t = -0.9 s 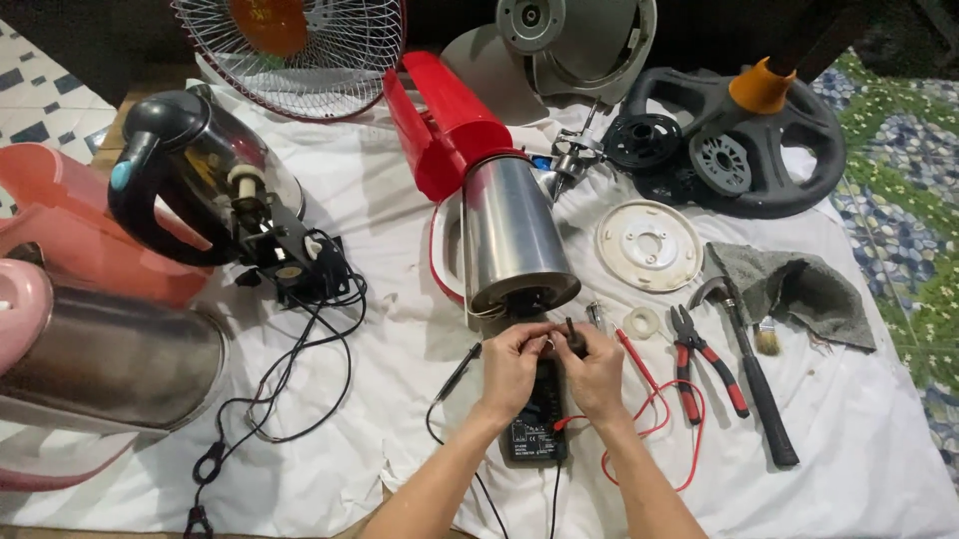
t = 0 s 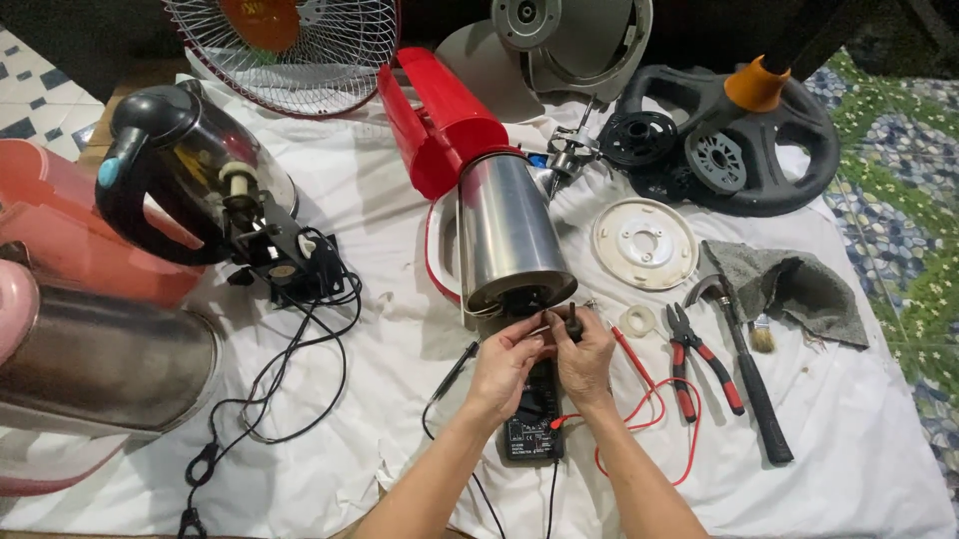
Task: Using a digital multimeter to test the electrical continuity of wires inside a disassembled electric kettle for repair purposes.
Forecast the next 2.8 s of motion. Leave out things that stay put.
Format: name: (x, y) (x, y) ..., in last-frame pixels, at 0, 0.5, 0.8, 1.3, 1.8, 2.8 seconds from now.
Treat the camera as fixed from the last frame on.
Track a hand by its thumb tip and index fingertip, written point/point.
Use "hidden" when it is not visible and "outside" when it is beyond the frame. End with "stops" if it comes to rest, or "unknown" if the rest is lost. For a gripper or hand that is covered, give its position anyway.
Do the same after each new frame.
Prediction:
black-handled small hand tool: (574, 325) (578, 318) (578, 317) (578, 316) (578, 314) (586, 343)
left hand: (548, 338)/(544, 309) (496, 300)/(480, 295) (484, 300)/(464, 295) (535, 328)/(541, 319) (530, 321)/(543, 314) (524, 320)/(541, 314)
right hand: (551, 313)/(552, 315) (547, 312)/(549, 313) (550, 310)/(549, 314) (546, 314)/(553, 312) (548, 310)/(558, 306) (579, 355)/(578, 325)

